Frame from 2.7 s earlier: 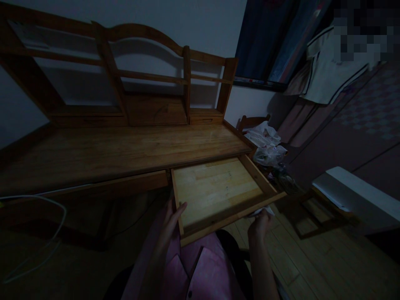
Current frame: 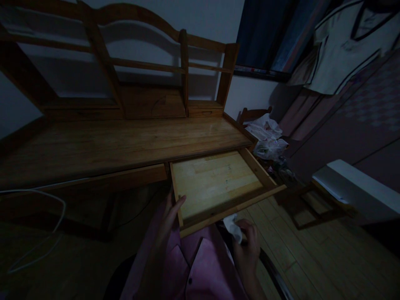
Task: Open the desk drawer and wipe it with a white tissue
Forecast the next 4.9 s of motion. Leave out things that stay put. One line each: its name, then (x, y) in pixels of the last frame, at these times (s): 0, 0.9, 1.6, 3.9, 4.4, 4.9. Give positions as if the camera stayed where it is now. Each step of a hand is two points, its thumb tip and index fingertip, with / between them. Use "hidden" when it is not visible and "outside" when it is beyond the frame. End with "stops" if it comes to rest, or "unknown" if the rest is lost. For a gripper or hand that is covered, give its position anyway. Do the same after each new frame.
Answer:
white tissue: (233, 227) (237, 220) (245, 220) (261, 205) stops
right hand: (235, 231)/(235, 226) (235, 221)/(237, 216) (245, 220)/(246, 218) (256, 205)/(263, 204) stops

